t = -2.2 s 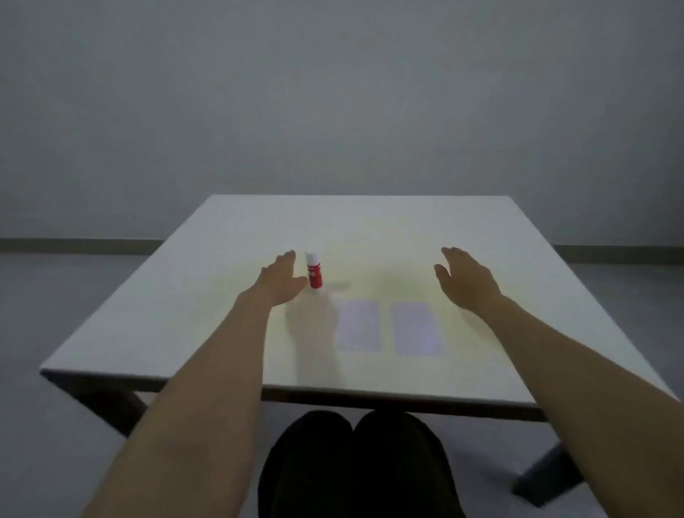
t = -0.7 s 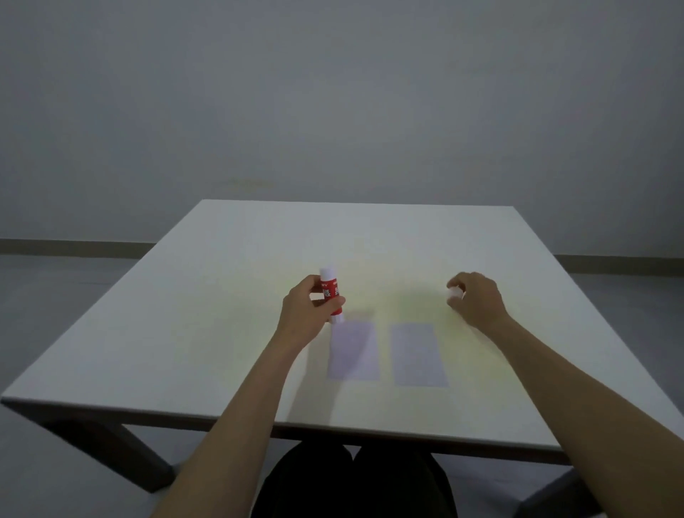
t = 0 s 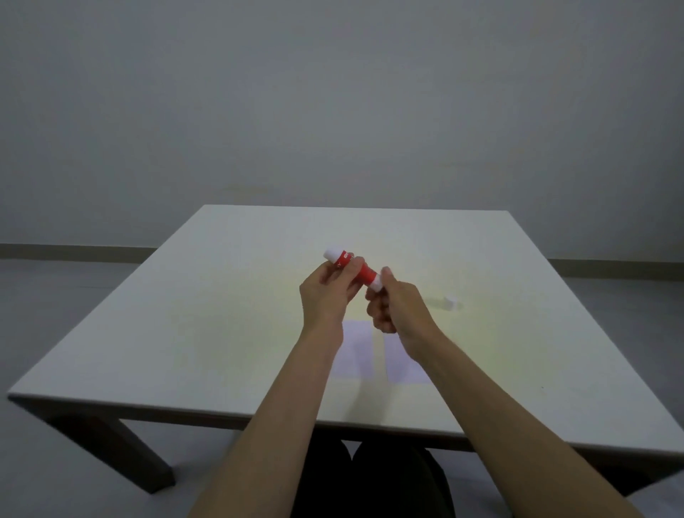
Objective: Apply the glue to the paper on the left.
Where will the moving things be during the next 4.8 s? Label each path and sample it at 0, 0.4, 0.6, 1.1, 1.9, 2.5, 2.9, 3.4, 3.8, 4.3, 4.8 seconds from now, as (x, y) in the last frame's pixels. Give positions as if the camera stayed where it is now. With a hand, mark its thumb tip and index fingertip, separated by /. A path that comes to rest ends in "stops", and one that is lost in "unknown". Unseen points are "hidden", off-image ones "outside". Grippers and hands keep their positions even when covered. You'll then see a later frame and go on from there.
red glue stick: (355, 269) (355, 262) (361, 268) (357, 268) (385, 295) (338, 336) (354, 327) (362, 351) (388, 342) (360, 333) (396, 316)
left hand: (359, 262)/(358, 259) (363, 256)/(364, 255) (367, 261)/(366, 260) (367, 262)/(369, 263) (331, 344)/(330, 298) (337, 364)/(340, 316) (336, 365)/(338, 315) stops
right hand: (379, 275)/(373, 299) (376, 272)/(364, 283) (378, 275)/(369, 295) (379, 272)/(371, 283) (391, 288)/(383, 293) (332, 338)/(336, 343) (348, 328)/(349, 327) (358, 355)/(358, 353) (386, 340)/(384, 346) (358, 325)/(356, 333) (399, 306)/(400, 310)

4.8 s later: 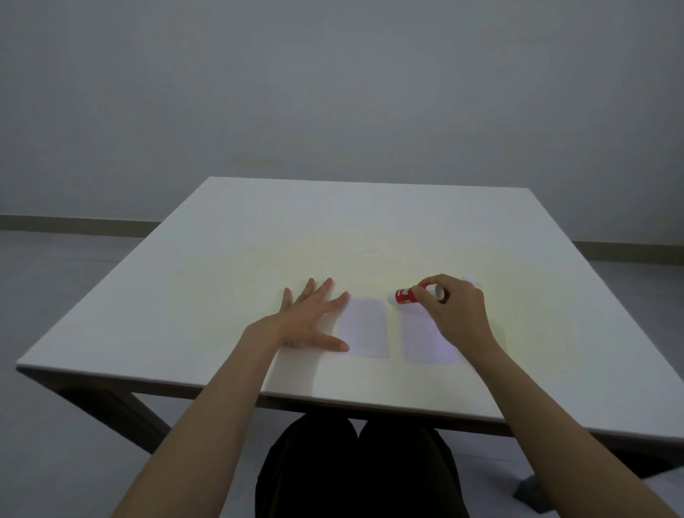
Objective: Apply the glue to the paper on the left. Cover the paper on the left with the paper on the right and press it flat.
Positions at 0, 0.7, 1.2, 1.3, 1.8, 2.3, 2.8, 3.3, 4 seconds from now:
red glue stick: (415, 295) (367, 297) (314, 246) (314, 250) (317, 257) stops
pale purple paper slip: (364, 327) (364, 327) (364, 327) (364, 327) (364, 327) (353, 316) (399, 271) (438, 298) (443, 320)
left hand: (348, 348)/(346, 291) (374, 290)/(384, 285) (319, 247)/(318, 260) (317, 251)/(319, 265) (320, 260)/(321, 269) (283, 265)/(273, 261) (381, 289)/(387, 291) (402, 299)/(406, 306) (409, 326)/(408, 333)
right hand: (417, 285)/(417, 289) (376, 296)/(351, 306) (408, 331)/(397, 324) (403, 337)/(394, 331) (352, 348)/(349, 338) (348, 355)/(356, 362) (437, 282)/(422, 284) (448, 319)/(454, 336) (456, 335)/(455, 344)

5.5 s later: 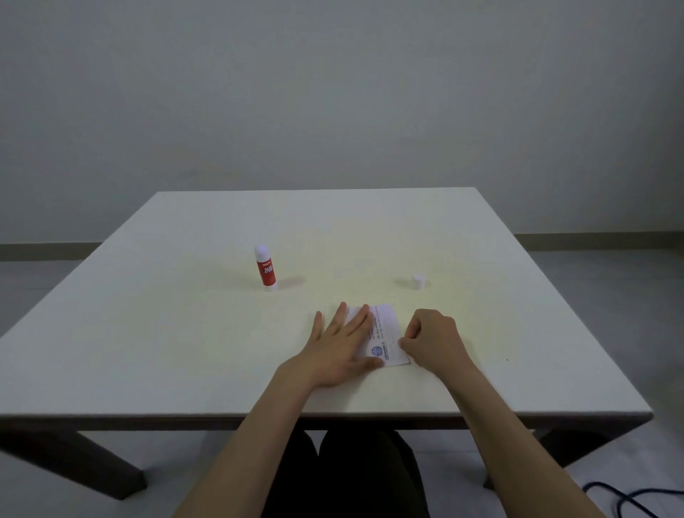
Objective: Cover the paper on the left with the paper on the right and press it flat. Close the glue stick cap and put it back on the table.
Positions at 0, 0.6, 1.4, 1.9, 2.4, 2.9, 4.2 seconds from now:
pale purple paper slip: (381, 334) (351, 329) (342, 334) stops
left hand: (381, 357)/(370, 309) (351, 361)/(341, 304) (350, 365)/(335, 297) (347, 357)/(334, 299) (340, 361)/(333, 298) (339, 367)/(334, 298) (279, 267)/(273, 265)
right hand: (409, 339)/(412, 338) (341, 360)/(339, 321) (357, 361)/(359, 315) (339, 357)/(330, 322) (345, 347)/(341, 306) (351, 392)/(335, 343) (358, 327)/(353, 290)

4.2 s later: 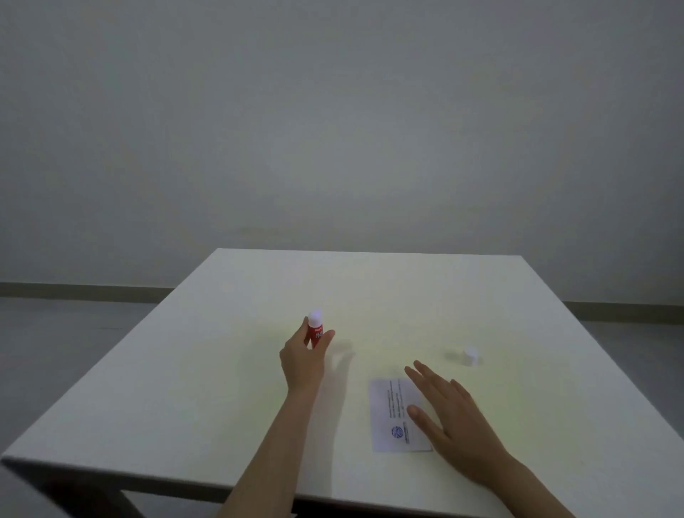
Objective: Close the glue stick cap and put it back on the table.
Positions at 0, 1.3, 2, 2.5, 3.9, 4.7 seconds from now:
red glue stick: (315, 331) (382, 349) (378, 352) (357, 363) (343, 332) (334, 343)
white glue stick cap: (470, 356) (470, 356) hidden hidden (342, 311) (333, 327)
left hand: (330, 333)/(323, 329) (380, 337)/(386, 330) (377, 338)/(382, 342) (369, 365)/(366, 350) (350, 332)/(344, 334) (352, 347)/(307, 319)
right hand: (413, 407)/(405, 364) (382, 375)/(394, 368) (400, 359)/(411, 368) (463, 366)/(454, 353) (411, 355)/(409, 359) (414, 385)/(414, 362)

